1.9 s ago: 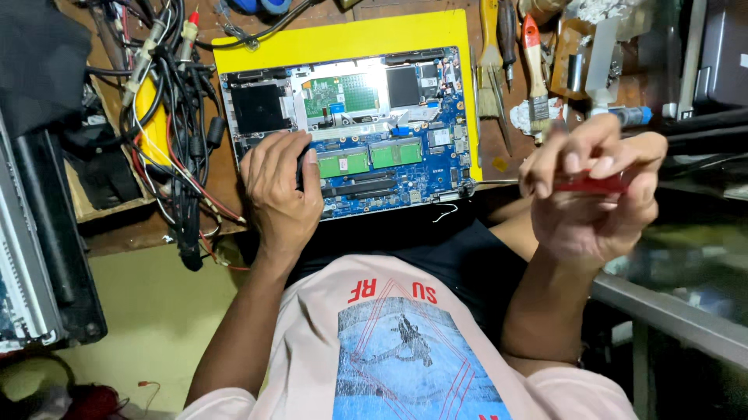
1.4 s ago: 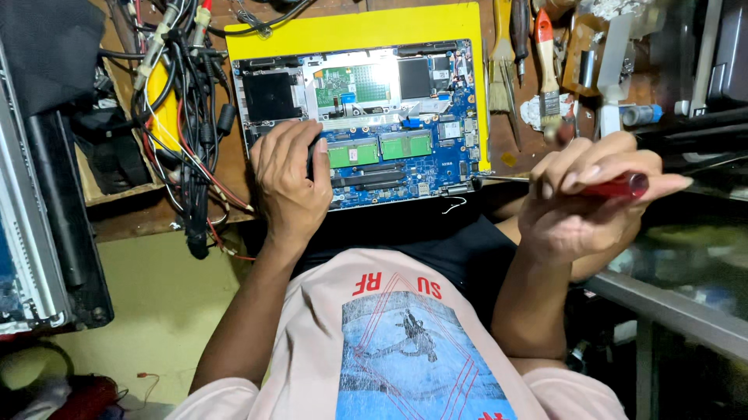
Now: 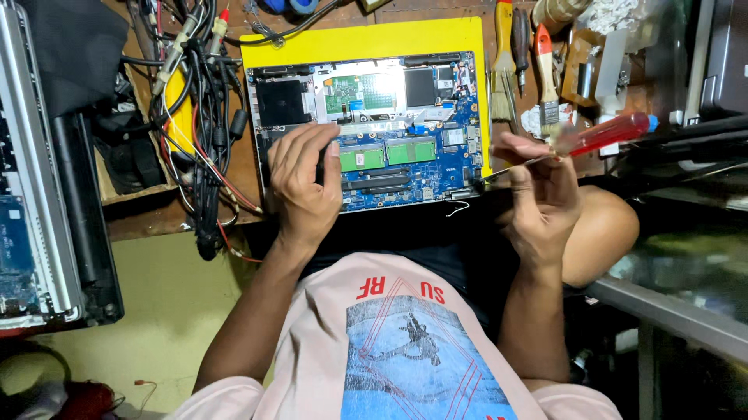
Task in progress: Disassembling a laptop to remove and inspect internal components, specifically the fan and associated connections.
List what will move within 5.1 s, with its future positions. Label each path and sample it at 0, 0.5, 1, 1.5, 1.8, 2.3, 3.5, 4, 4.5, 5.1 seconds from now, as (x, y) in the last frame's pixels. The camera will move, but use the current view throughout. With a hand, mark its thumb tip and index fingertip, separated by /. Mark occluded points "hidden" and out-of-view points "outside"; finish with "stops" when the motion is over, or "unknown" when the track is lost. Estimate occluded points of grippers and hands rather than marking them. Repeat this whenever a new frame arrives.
red-handled screwdriver: (575, 145) (565, 161) (616, 171) (602, 176) (552, 176) (531, 178) (522, 197) (532, 206) (527, 211) (529, 199)
left hand: (329, 144)/(338, 129) (385, 159)/(396, 146) (411, 174)/(418, 158) (435, 178)/(437, 174) (437, 177)/(444, 166) (428, 183)/(435, 176) (473, 197)/(477, 197) (470, 198)/(477, 200) (472, 201)/(493, 204) (464, 202)/(484, 199)
right hand: (516, 161)/(519, 152) (515, 169)/(512, 165) (559, 171)/(555, 171) (538, 170)/(543, 170) (494, 172)/(501, 178) (479, 181)/(483, 183) (581, 192)/(559, 180) (571, 208)/(533, 202) (572, 208)/(541, 214) (581, 189)/(518, 190)

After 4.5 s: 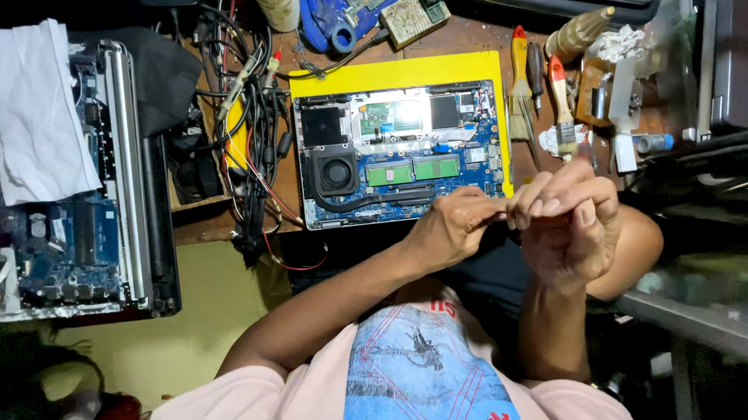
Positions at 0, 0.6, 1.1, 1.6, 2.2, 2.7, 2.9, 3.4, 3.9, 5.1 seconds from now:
red-handled screwdriver: (545, 211) (545, 201) (556, 213) (523, 191) (534, 192) (552, 185) (580, 182) (510, 179) (458, 192) (391, 215)
left hand: (494, 210)/(514, 212) (487, 211)/(506, 208) (496, 214)/(519, 205) (479, 207)/(491, 217) (456, 205)/(459, 191) (431, 205)/(429, 197) (449, 220)/(445, 205) (411, 207)/(420, 202) (319, 207)/(330, 192) (384, 221)/(379, 216)
right hand: (584, 207)/(557, 214) (590, 190)/(535, 194) (619, 216)/(571, 204) (479, 200)/(491, 197) (493, 199)/(492, 187) (506, 194)/(504, 187) (527, 187)/(537, 186) (463, 191)/(468, 189) (418, 201)/(422, 199) (368, 216)/(370, 215)

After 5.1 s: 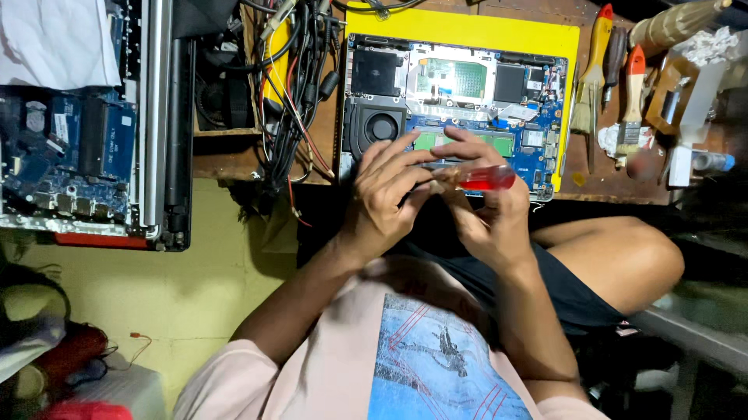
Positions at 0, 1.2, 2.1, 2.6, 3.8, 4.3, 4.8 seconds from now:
red-handled screwdriver: (463, 178) (501, 162) (497, 169) (500, 164) (455, 163) (480, 160) (566, 129)
left hand: (437, 187)/(433, 181) (427, 178)/(454, 174) (449, 174)/(454, 191) (443, 177)/(455, 183) (439, 177)/(441, 182) (426, 193)/(413, 161) (427, 186)/(420, 177)
right hand: (434, 175)/(437, 173) (542, 166)/(496, 147) (547, 140)/(461, 154) (551, 165)/(473, 144) (431, 173)/(427, 166) (437, 171)/(436, 166) (517, 144)/(516, 141)

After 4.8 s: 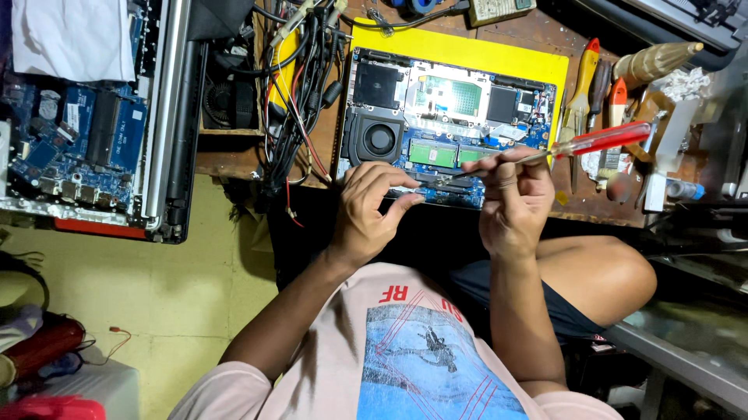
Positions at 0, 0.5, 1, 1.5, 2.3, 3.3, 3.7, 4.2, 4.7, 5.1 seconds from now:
red-handled screwdriver: (552, 152) (544, 149) (540, 159) (481, 177) (441, 179) (429, 166) (420, 166) (423, 168) (440, 166) (439, 176)
left hand: (422, 195)/(415, 187) (419, 184)/(416, 183) (407, 172)/(411, 169) (373, 177)/(381, 170) (404, 189)/(404, 190) (410, 179)/(400, 198) (416, 184)/(424, 181) (411, 184)/(419, 182) (400, 200)/(388, 185) (396, 191)/(392, 186)
right hand: (506, 162)/(506, 159) (507, 159)/(507, 151) (493, 165)/(503, 156) (434, 179)/(440, 180) (442, 184)/(422, 182) (458, 174)/(399, 132) (408, 172)/(404, 174) (408, 173)/(396, 176) (407, 181)/(403, 173) (403, 185)/(399, 177)

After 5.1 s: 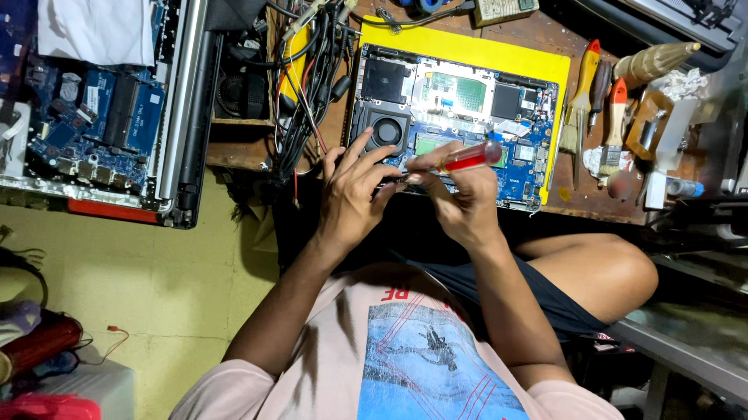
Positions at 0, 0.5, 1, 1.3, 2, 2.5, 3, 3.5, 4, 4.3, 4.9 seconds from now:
red-handled screwdriver: (446, 163) (494, 140) (536, 130) (573, 140) (555, 146) (555, 150) (550, 155) (546, 163) (538, 166) (486, 175) (477, 170)
left hand: (403, 182)/(398, 177) (408, 179)/(401, 174) (413, 153)/(408, 152) (420, 146)/(417, 150) (442, 159)/(445, 156) (441, 160)/(453, 148) (444, 167)/(434, 138) (444, 161)/(445, 160) (383, 146)/(397, 134) (376, 166)/(391, 158) (380, 178)/(388, 169)
right hand: (411, 172)/(407, 164) (451, 153)/(440, 146) (495, 139)/(492, 129) (535, 139)/(535, 130) (507, 147)/(505, 140) (506, 149)/(506, 142) (503, 155)/(503, 150) (498, 159)/(498, 157) (493, 164)/(495, 161) (440, 177)/(444, 179) (440, 170)/(438, 175)

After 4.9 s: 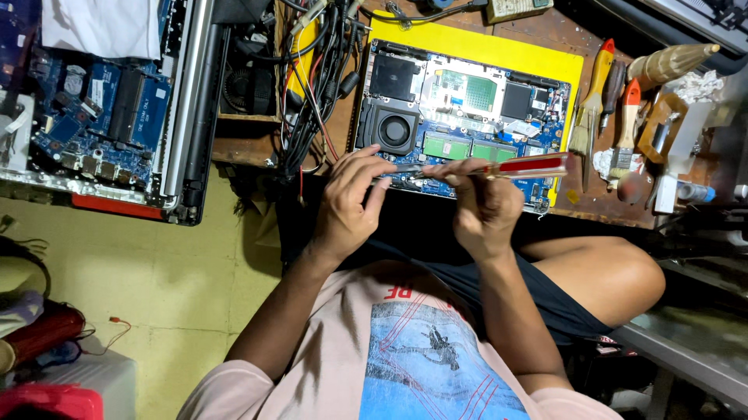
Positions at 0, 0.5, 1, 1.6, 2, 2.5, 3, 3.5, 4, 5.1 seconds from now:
red-handled screwdriver: (489, 171) (480, 145) (446, 176) (454, 187) (452, 189) (452, 193) (449, 190) (456, 164) (479, 156) (435, 184)
left hand: (388, 177)/(396, 168) (407, 181)/(398, 181) (403, 181)/(396, 182) (403, 181)/(394, 185) (405, 180)/(396, 183) (410, 182)/(397, 185) (408, 182)/(396, 188) (394, 175)/(396, 177) (399, 194)/(392, 190) (397, 188)/(393, 185)
right hand: (451, 170)/(448, 176) (472, 171)/(460, 171) (442, 197)/(429, 191) (442, 206)/(426, 185) (438, 209)/(426, 185) (441, 209)/(424, 186) (436, 209)/(417, 184) (430, 186)/(434, 171) (473, 180)/(447, 172) (405, 181)/(410, 179)

